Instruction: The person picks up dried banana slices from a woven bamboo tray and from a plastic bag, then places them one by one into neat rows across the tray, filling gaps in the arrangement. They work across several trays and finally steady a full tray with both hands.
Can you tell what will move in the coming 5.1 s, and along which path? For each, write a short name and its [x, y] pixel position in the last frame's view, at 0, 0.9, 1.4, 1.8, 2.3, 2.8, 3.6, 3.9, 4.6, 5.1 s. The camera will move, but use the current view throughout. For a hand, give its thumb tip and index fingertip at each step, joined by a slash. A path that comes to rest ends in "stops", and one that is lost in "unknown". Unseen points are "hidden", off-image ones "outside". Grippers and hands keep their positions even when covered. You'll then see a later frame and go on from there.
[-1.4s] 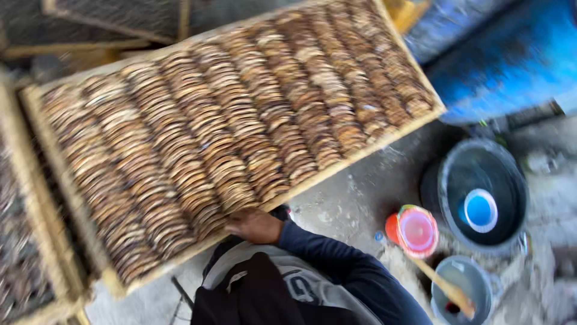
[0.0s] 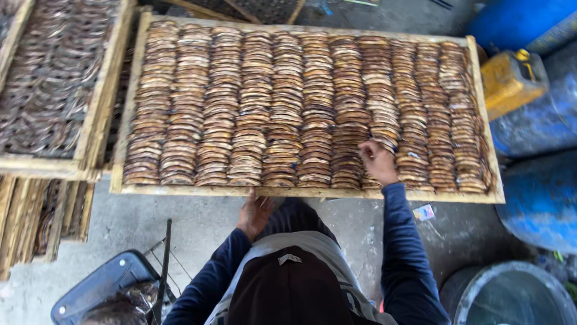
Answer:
curved brown dried banana slice: hidden hidden [277, 128] [275, 119] [261, 110] [236, 108] [237, 106] [240, 105] [246, 101] hidden
left hand: [251, 183]/[263, 183] [257, 183]/[255, 183] [263, 174]/[265, 172] [264, 171]/[267, 169] [262, 169]/[266, 169] [260, 174]/[266, 168] [256, 174]/[264, 173] [256, 174]/[264, 173] [257, 173]/[267, 173] [244, 172]/[247, 173]
right hand: [361, 149]/[360, 143] [287, 122]/[275, 121] [289, 129]/[283, 127] [277, 117]/[279, 109] [263, 103]/[265, 98] [238, 102]/[240, 98] [245, 127]/[226, 112] [239, 122]/[229, 113] [240, 109]/[235, 111] [266, 97]/[261, 96]

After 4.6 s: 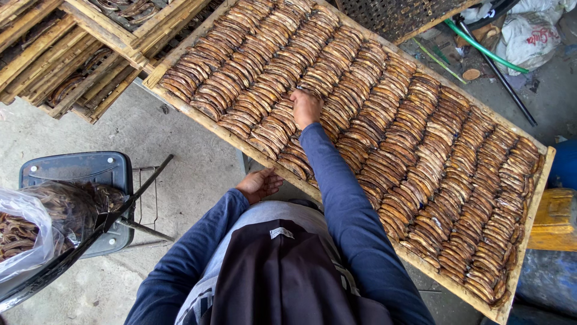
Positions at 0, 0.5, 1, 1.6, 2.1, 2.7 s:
left hand: [275, 163]/[284, 170] [264, 155]/[266, 158] [240, 144]/[231, 134] [260, 149]/[253, 136] [268, 157]/[263, 139] [277, 166]/[268, 142]
right hand: [296, 97]/[290, 96] [326, 99]/[322, 95] [297, 130]/[292, 125] [291, 156]/[286, 151] [358, 203]/[367, 196] [353, 209]/[368, 203]

